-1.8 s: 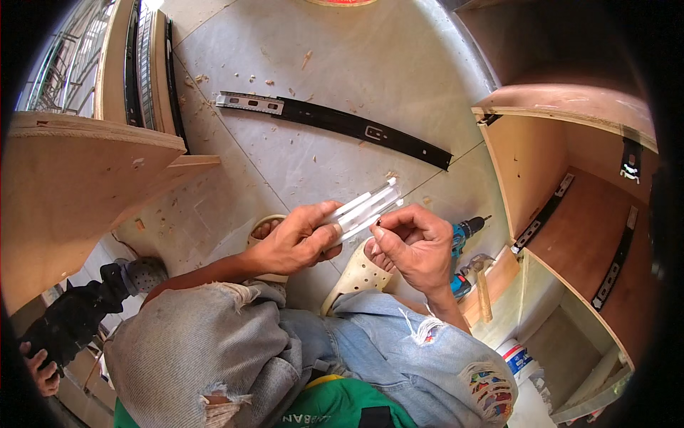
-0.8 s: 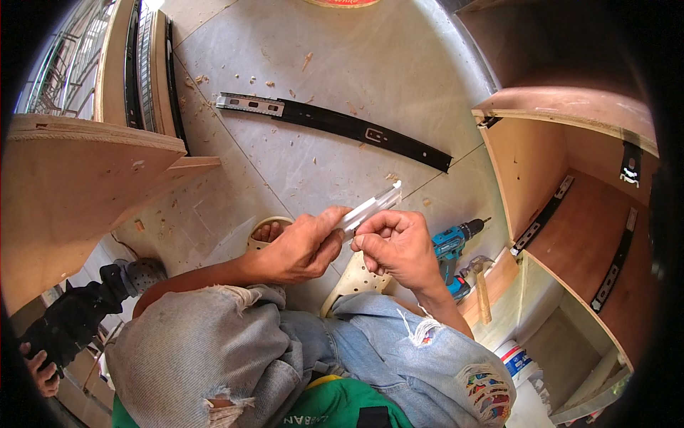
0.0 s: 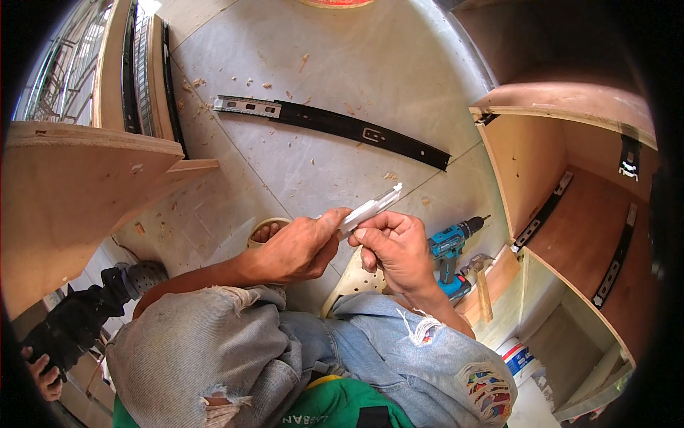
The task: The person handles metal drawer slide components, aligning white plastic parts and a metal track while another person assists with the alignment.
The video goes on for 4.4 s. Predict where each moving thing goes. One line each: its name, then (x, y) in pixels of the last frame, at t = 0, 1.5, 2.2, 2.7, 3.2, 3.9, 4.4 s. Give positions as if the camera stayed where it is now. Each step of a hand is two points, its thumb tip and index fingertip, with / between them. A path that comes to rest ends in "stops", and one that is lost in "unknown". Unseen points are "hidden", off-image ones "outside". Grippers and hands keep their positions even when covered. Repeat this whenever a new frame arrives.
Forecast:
right hand: (362, 231)/(360, 234) (357, 245)/(356, 229) (351, 242)/(357, 226) (358, 233)/(360, 226) (359, 230)/(363, 228) (355, 233)/(363, 225) (355, 234)/(363, 225)

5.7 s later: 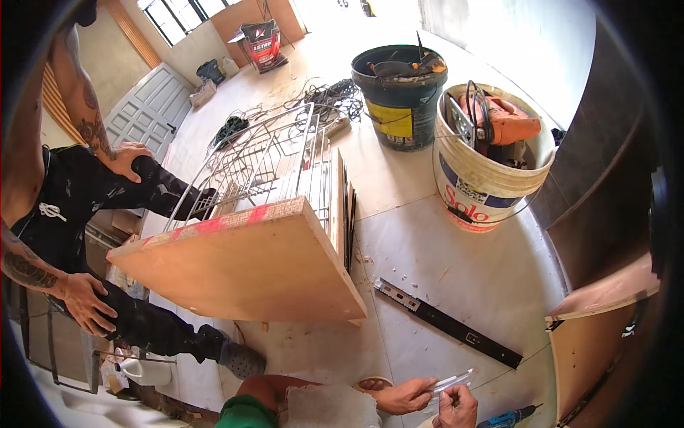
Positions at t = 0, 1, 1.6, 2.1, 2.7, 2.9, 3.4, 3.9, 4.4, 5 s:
white plastic drawer slide part: (448, 386) (442, 384) (442, 385) (442, 384) (448, 381) (450, 380) (450, 362) (443, 351) stops
left hand: (433, 396)/(439, 396) (427, 395)/(435, 394) (427, 397)/(431, 394) (428, 395)/(429, 394) (427, 393)/(435, 389) (426, 396)/(439, 383) (426, 384)/(439, 364) (418, 376)/(428, 357) (419, 375)/(431, 362) (416, 373)/(426, 354)
right hand: (444, 396)/(446, 396) (444, 393)/(444, 396) (443, 394)/(443, 398) (439, 395)/(445, 395) (437, 395)/(444, 394) (438, 395)/(445, 392) (437, 379)/(443, 379) (428, 376)/(436, 373) (431, 374)/(439, 370) (428, 371)/(438, 368)

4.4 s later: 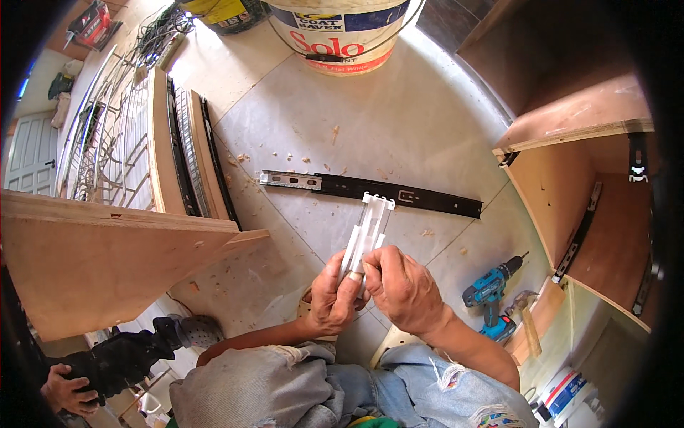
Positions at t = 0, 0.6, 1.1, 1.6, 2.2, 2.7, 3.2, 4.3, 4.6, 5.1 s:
right hand: (366, 275)/(373, 265) (359, 272)/(372, 262) (357, 265)/(368, 257) (359, 263)/(369, 256) (358, 263)/(367, 257) (357, 265)/(367, 259) (352, 267)/(363, 256) (360, 271)/(366, 264) (370, 267)/(371, 260) (382, 235)/(377, 234)

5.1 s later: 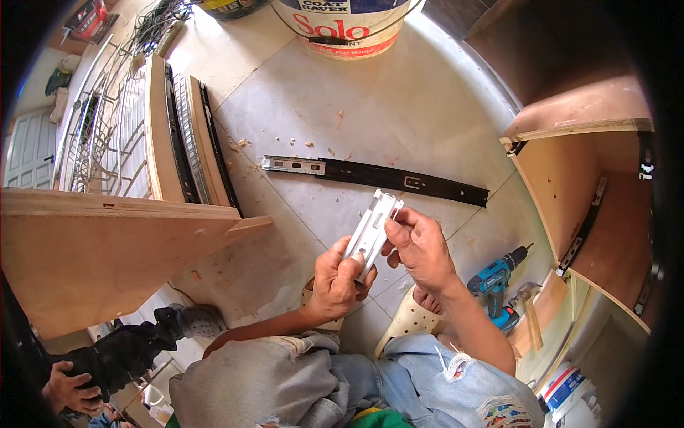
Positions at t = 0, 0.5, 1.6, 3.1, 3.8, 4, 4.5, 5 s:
white plastic drawer slide part: (372, 232) (384, 237) (389, 241) (392, 249) (389, 277) (387, 279) (387, 284) (385, 287)
left hand: (356, 255)/(370, 241) (367, 259)/(372, 251) (369, 258)/(372, 260) (375, 257)/(374, 261) (369, 280)/(366, 286) (369, 283)/(365, 288) (369, 290)/(365, 290) (373, 284)/(369, 284)
right hand: (389, 222)/(383, 221) (386, 236)/(382, 237) (404, 231)/(388, 245) (405, 239)/(401, 238) (400, 271)/(403, 265) (397, 270)/(400, 267) (393, 271)/(405, 278) (390, 281)/(404, 285)

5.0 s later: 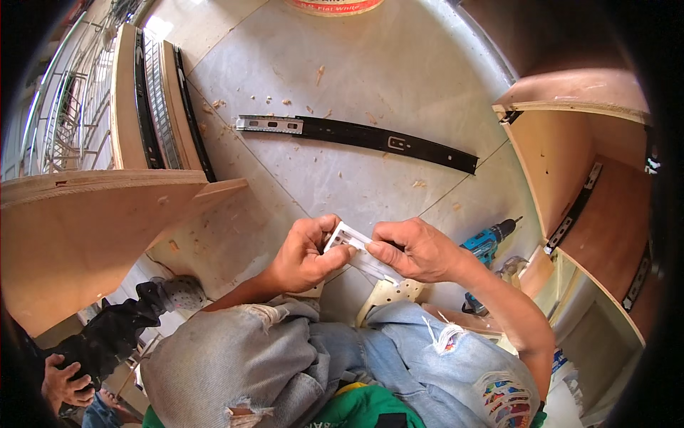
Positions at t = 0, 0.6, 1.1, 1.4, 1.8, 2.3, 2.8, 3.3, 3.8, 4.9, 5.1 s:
white plastic drawer slide part: (366, 255) (358, 248) (358, 252) (357, 251) (357, 254) (355, 256) (354, 251) (346, 246) (347, 229) (355, 235) (347, 232)
left hand: (352, 251)/(348, 251) (346, 238)/(347, 237) (346, 242)/(347, 236) (343, 245)/(343, 238) (348, 248)/(346, 242) (346, 252)/(346, 240) (340, 239)/(343, 236) (331, 231)/(332, 231) (333, 207)/(337, 209) (336, 224)/(341, 216) (341, 217)/(339, 214)
right hand: (370, 248)/(386, 253) (363, 240)/(377, 252) (364, 242)/(378, 254) (365, 241)/(379, 256) (364, 244)/(381, 258) (362, 248)/(384, 262) (360, 243)/(379, 253) (351, 238)/(362, 249) (354, 218)/(362, 234) (358, 224)/(371, 240) (353, 221)/(363, 236)

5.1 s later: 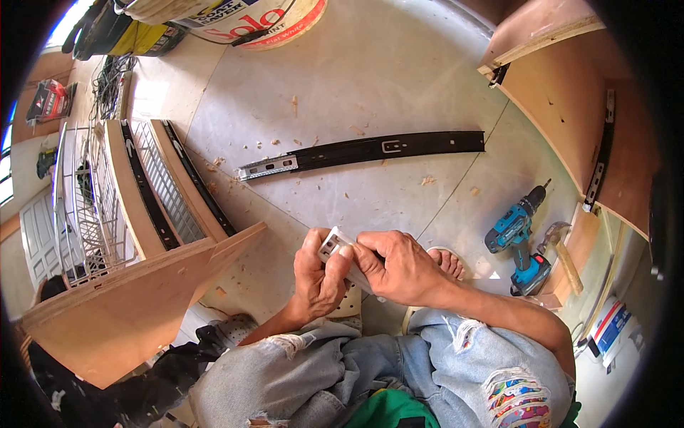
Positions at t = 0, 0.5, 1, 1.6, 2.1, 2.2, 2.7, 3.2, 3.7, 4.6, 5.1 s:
white plastic drawer slide part: (352, 260) (342, 263) (335, 265) (335, 265) (295, 253) (281, 249) (260, 268) (271, 262) (280, 245) (288, 232) (297, 225)
left hand: (341, 248)/(342, 244) (326, 245)/(327, 244) (322, 242)/(323, 244) (319, 242)/(324, 239) (273, 243)/(276, 235) (258, 245)/(261, 238) (234, 271)/(231, 258) (247, 272)/(243, 253) (252, 250)/(249, 251) (266, 231)/(256, 238) (280, 222)/(272, 233)
right hand: (351, 250)/(371, 259) (352, 254)/(375, 269) (360, 275)/(378, 276) (358, 274)/(375, 282) (317, 247)/(339, 257) (300, 241)/(327, 252) (265, 257)/(304, 258) (277, 246)/(306, 246) (284, 227)/(315, 235) (294, 207)/(332, 216) (303, 197)/(340, 211)

